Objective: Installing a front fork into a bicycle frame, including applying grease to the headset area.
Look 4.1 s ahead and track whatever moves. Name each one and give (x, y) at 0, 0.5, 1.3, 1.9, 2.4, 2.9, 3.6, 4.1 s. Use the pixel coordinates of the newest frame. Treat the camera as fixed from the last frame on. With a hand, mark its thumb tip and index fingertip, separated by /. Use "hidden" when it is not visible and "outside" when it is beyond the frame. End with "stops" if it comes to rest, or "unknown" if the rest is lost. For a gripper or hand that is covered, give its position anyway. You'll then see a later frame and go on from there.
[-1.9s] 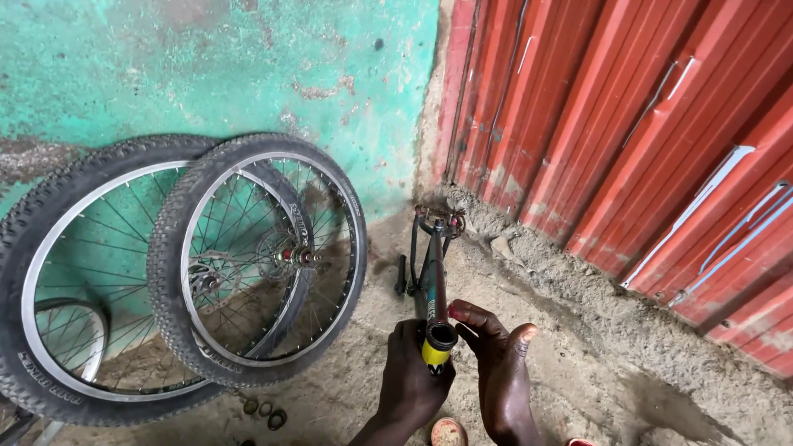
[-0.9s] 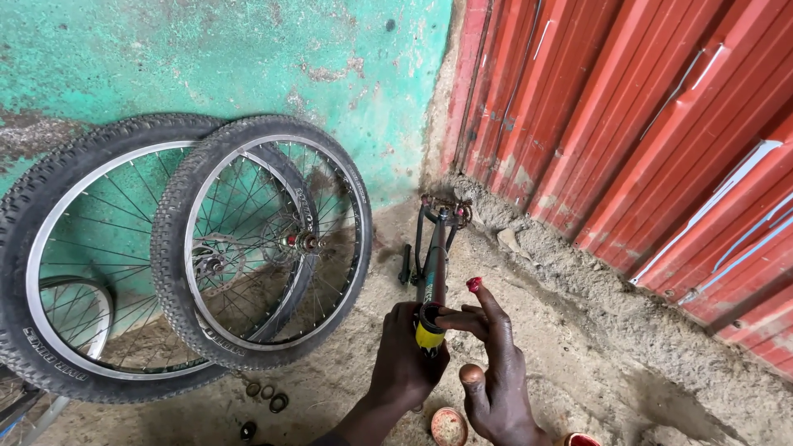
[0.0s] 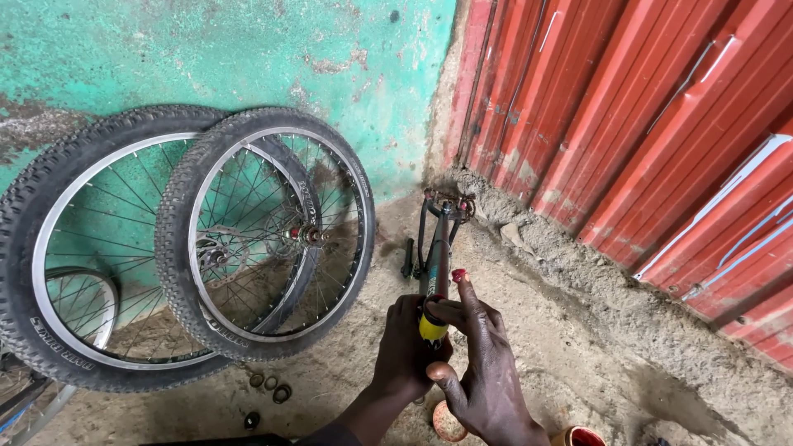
right hand: (429, 369)/(461, 277) (457, 332)/(499, 268) (497, 344)/(510, 263) (460, 394)/(490, 286) (450, 342)/(472, 258) (484, 356)/(489, 272) (492, 346)/(489, 267) (498, 346)/(495, 263)

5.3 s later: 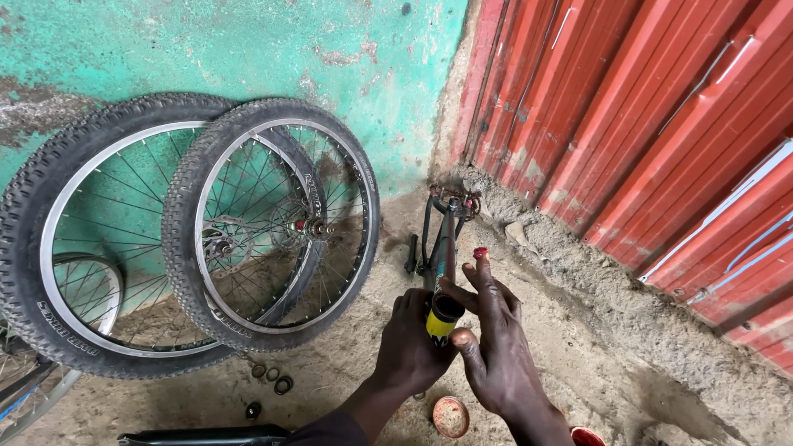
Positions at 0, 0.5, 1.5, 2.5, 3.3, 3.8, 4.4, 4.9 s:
left hand: (459, 333)/(441, 301) (447, 335)/(434, 301) (445, 330)/(440, 304) (444, 331)/(438, 301) (441, 337)/(438, 305) (444, 335)/(437, 302) stops
right hand: (454, 333)/(482, 254) (569, 292)/(452, 294) (490, 317)/(453, 285) (469, 324)/(453, 295) (503, 305)/(439, 291) (528, 307)/(459, 304) (539, 299)/(446, 301) (506, 313)/(430, 292)

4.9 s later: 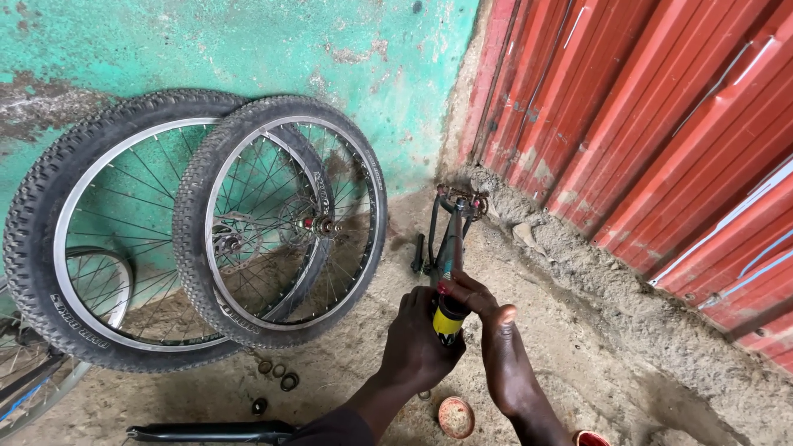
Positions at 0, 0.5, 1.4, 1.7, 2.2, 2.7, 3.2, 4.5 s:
right hand: (516, 313)/(439, 291) (528, 315)/(447, 293) (518, 324)/(448, 296) (505, 320)/(445, 297) (498, 321)/(437, 300) (569, 301)/(459, 299) (550, 304)/(442, 309) (502, 305)/(444, 312)

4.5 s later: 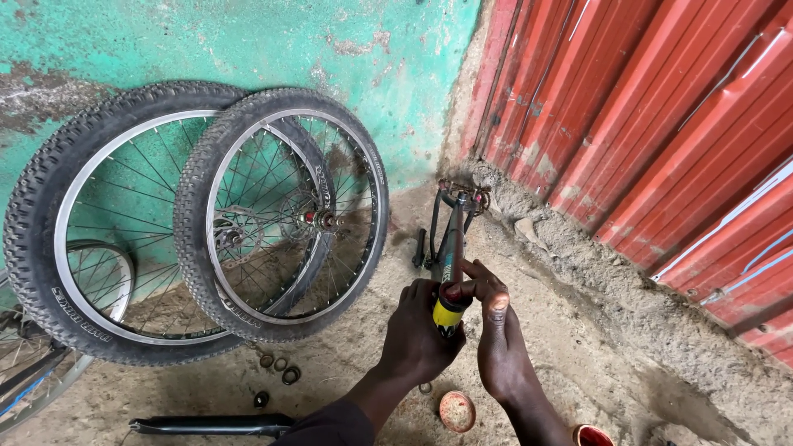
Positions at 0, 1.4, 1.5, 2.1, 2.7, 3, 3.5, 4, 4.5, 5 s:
right hand: (508, 301)/(448, 308) (510, 296)/(453, 283) (506, 297)/(454, 282) (508, 302)/(437, 276) (498, 305)/(447, 290) (537, 303)/(435, 298) (524, 306)/(457, 290) (506, 310)/(456, 286) (505, 331)/(465, 284) (508, 303)/(455, 295)

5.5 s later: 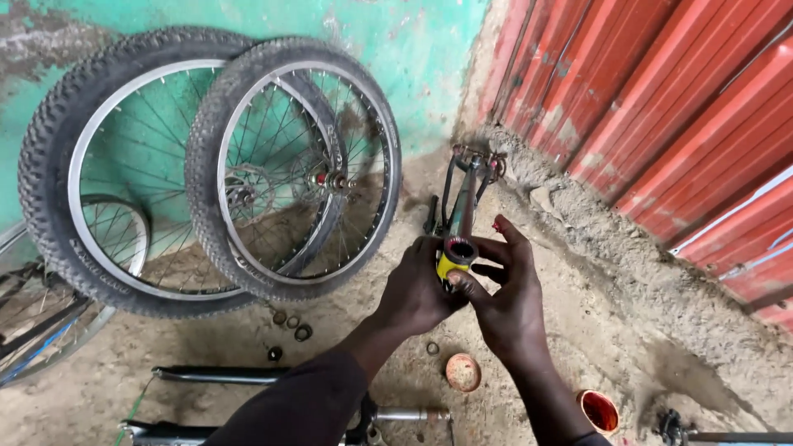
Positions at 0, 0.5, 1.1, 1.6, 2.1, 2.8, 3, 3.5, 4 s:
dark bicycle frame with yellow label: (461, 213) (464, 222) (452, 226) (467, 222) (484, 219) (471, 217) stops
black suspension front fork: (254, 378) (254, 378) (292, 388) (288, 378) (227, 359) (430, 369) (439, 365) (415, 345) (457, 354)
left hand: (474, 287)/(450, 250) (377, 331)/(367, 300) (367, 389)/(357, 374) (357, 360)/(358, 380) (262, 279)/(266, 314) (378, 280)/(405, 301) (368, 265)/(404, 286) (386, 260)/(378, 277) (439, 272)/(435, 232)
right hand: (447, 276)/(501, 222) (469, 284)/(525, 225) (465, 284)/(523, 228) (467, 285)/(519, 221) (460, 275)/(512, 223) (456, 273)/(515, 227) (457, 269)/(513, 235) (453, 271)/(512, 240) (452, 272)/(513, 260)

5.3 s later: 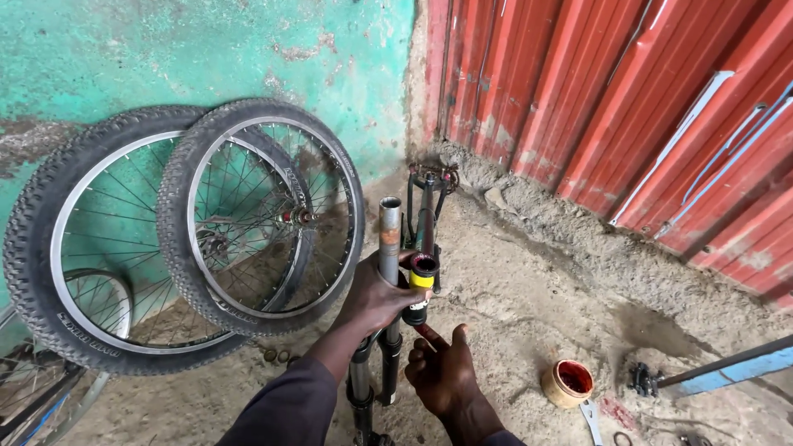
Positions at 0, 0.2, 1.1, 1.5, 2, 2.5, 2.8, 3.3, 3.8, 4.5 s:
right hand: (468, 327)/(419, 325) (466, 323)/(418, 322) (469, 329)/(416, 320) (466, 334)/(416, 327) (469, 326)/(412, 316) (478, 330)/(414, 323) (486, 325)/(412, 309) (488, 329)/(417, 315) (476, 334)/(410, 321) (466, 337)/(393, 313)

